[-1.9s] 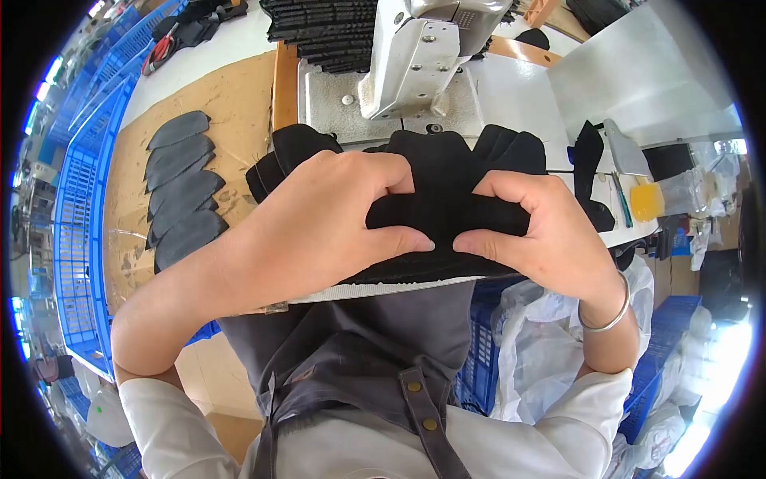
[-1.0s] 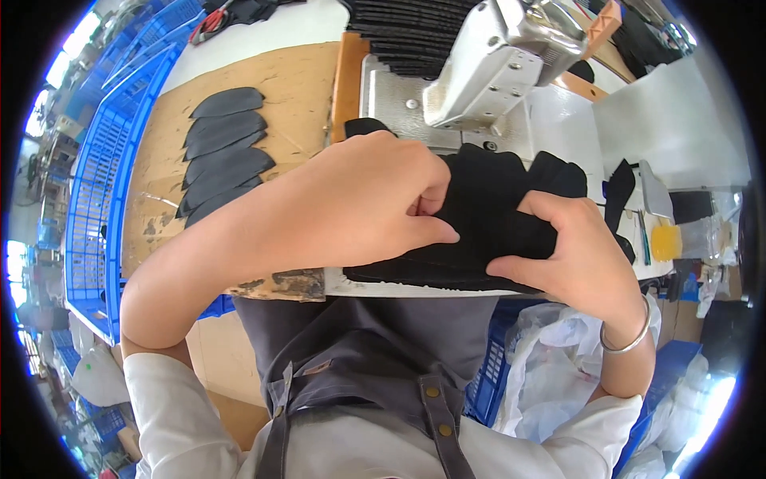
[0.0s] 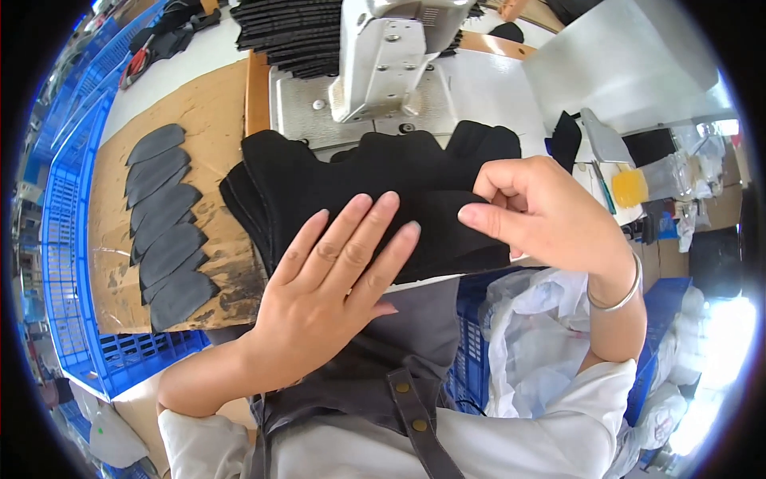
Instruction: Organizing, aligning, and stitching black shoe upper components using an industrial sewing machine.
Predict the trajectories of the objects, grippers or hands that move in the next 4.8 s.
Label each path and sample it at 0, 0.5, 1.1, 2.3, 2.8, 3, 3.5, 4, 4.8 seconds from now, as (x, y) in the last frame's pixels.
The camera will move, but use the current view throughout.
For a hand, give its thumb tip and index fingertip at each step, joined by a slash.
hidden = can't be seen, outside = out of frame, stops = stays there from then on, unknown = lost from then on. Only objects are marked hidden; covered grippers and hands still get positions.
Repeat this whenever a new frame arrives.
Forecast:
black scalloped shoe upper panel: (381, 192) (390, 197) (392, 191) (411, 180) outside outside outside outside outside
black half-oval fabric piece: (182, 299) (182, 299) (182, 299) (182, 299) (182, 299) (182, 299) (182, 299) (194, 296) (92, 336)
left hand: (372, 312)/(400, 230) (374, 301)/(424, 245) (363, 301)/(418, 246) (326, 239)/(357, 181) outside outside outside (220, 303)/(199, 277) (85, 338)/(75, 339)
right hand: (461, 214)/(499, 222) (474, 226)/(506, 228) (474, 239)/(507, 230) (500, 267)/(556, 166) (448, 269)/(447, 239) (446, 274)/(447, 246) (450, 276)/(442, 257) (261, 340)/(232, 310) (215, 335)/(184, 270)

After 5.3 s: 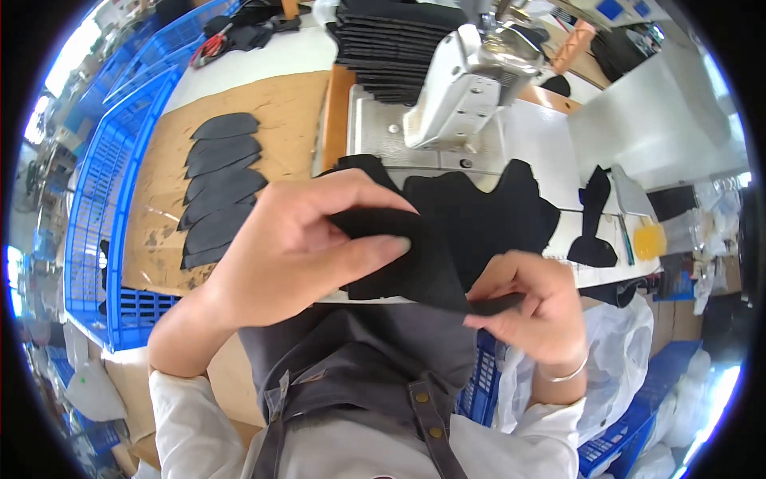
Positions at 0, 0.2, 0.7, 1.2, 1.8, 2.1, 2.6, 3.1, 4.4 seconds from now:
black scalloped shoe upper panel: (461, 222) (461, 222) (461, 222) (461, 222) (461, 222) (461, 222) (461, 222) (440, 209) (438, 215)
black half-oval fabric piece: (429, 263) (474, 256) (475, 242) (469, 237) (461, 234) (450, 234) (459, 235) (483, 238) (484, 238)
left hand: (390, 255)/(400, 220) (438, 254)/(418, 242) (428, 243)/(401, 229) (432, 256)/(400, 230) (429, 251)/(400, 224) (410, 253)/(372, 239) (408, 276)/(410, 225) (429, 309)/(473, 258) (430, 288)/(473, 256)
right hand: (475, 315)/(473, 298) (506, 277)/(516, 266) (494, 267)/(517, 249) (487, 265)/(517, 246) (485, 271)/(517, 233) (474, 267)/(523, 235) (479, 262)/(514, 228) (515, 236)/(536, 250) (516, 251)/(537, 249)

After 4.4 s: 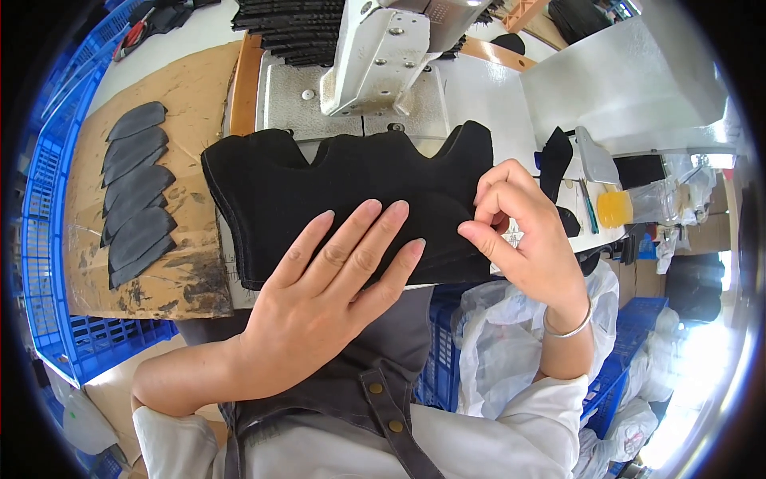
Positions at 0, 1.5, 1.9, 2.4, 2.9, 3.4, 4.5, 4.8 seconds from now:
black scalloped shoe upper panel: (359, 198) outside outside stops
black half-oval fabric piece: (140, 236) (140, 236) (146, 225) (140, 228) (35, 276) (192, 399) (382, 233) (381, 234)
left hand: (361, 283)/(410, 244) outside (173, 227)/(169, 203) (168, 232)/(166, 222) unknown
right hand: (463, 232)/(490, 230) (403, 268)/(394, 212) (339, 337)/(320, 332) (193, 326)/(171, 269) (182, 292)/(161, 247) (254, 407)/(260, 384) (411, 257)/(411, 200) (402, 261)/(403, 198)

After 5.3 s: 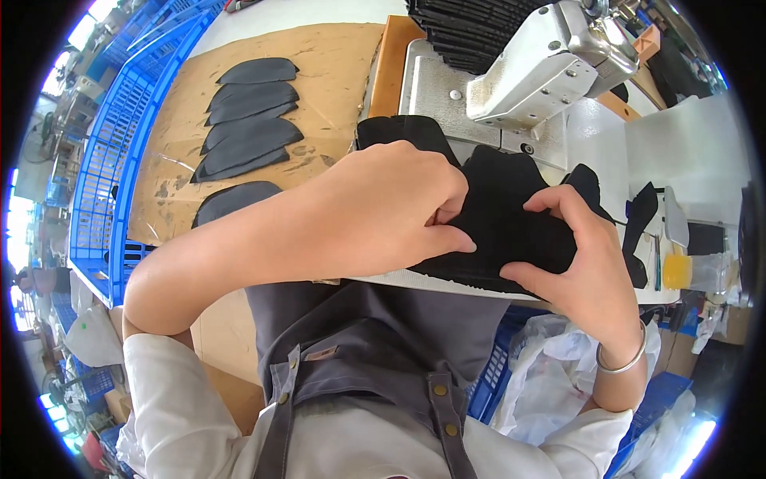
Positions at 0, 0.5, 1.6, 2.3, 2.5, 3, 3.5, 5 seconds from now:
black scalloped shoe upper panel: (493, 194) (493, 194) (492, 199) (500, 193) (512, 185) (540, 208) (300, 5) (310, 38)
black half-oval fabric piece: (512, 239) (527, 237) (534, 247) (545, 255) (552, 248) hidden hidden hidden
left hand: (459, 243)/(418, 224) (437, 262)/(499, 199) (431, 313)/(515, 263) (501, 308)/(535, 255) (505, 305)/(535, 247) (498, 264)/(548, 196) (266, 26)/outside (272, 79)/(258, 86)
right hand: (513, 269)/(540, 208) (517, 264)/(536, 211) (560, 257)/(580, 257) (571, 258)/(598, 235) (576, 254)/(599, 240) (613, 290)/(667, 233) (535, 324)/(540, 301) (322, 99)/(298, 73)

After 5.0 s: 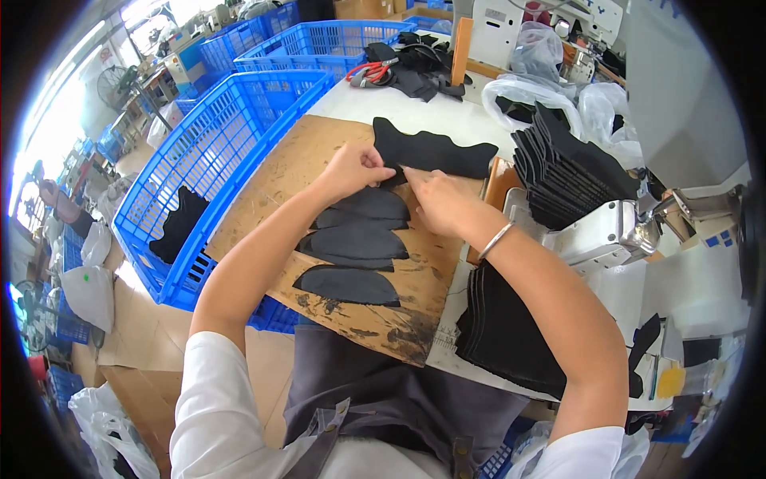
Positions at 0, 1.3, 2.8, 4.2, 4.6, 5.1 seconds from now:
black scalloped shoe upper panel: (521, 341) (521, 341) (521, 341) (538, 328) (547, 333) (541, 328)
black half-oval fabric piece: (390, 177) (476, 243) (560, 362) stops
left hand: (395, 176)/(380, 175) (466, 189)/(475, 132) (532, 372)/(513, 345) (498, 399)/(545, 357) (504, 389)/(550, 369) (502, 395)/(546, 369)
right hand: (431, 210)/(416, 178) (474, 340)/(423, 237) (560, 382)/(574, 362) (572, 366)/(583, 366) (577, 369)/(587, 371) (572, 380)/(591, 356)

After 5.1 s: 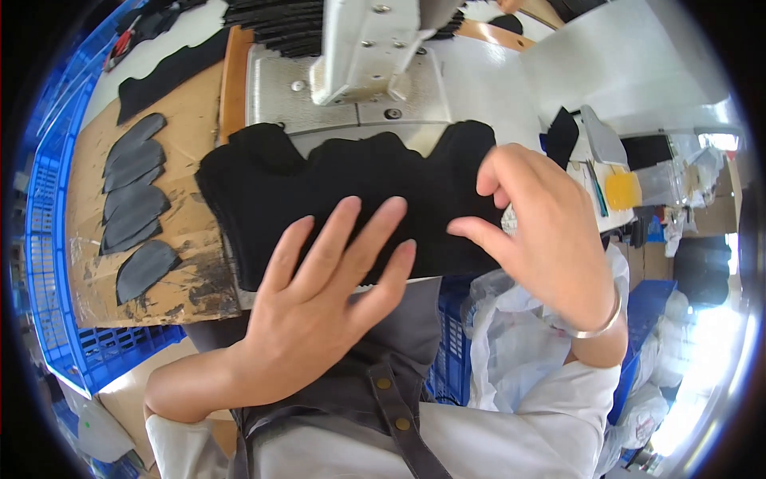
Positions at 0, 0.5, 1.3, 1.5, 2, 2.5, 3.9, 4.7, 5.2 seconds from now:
black scalloped shoe upper panel: (353, 192) (329, 220) (339, 165) (242, 134) (167, 57) (154, 72) stops
black half-oval fabric piece: (413, 228) (403, 247) (409, 217) (370, 212) hidden hidden hidden hidden hidden
black half-oval fabric piece: (133, 164) (133, 164) (133, 164) (133, 164) (133, 164) (156, 157) (139, 133) (77, 241) (67, 282)
black half-oval fabric piece: (138, 132) (138, 132) (138, 132) (138, 132) (138, 132) (138, 132) (138, 120) (49, 231) (369, 3)
left hand: (365, 301)/(399, 245) (346, 279)/(342, 199) (377, 276)/(365, 192) (290, 231)/(293, 147) (154, 72)/(166, 45) (165, 157)/(168, 136) (132, 157)/(135, 144) (67, 303)/(61, 288) (50, 304)/(47, 284)
right hand: (458, 242)/(472, 196) (465, 265)/(475, 220) (438, 237)/(408, 184) (408, 236)/(395, 179) (428, 273)/(405, 252) (417, 274)/(393, 254) (223, 162)/(203, 154) (90, 217)/(68, 172) (325, 51)/(315, 18)

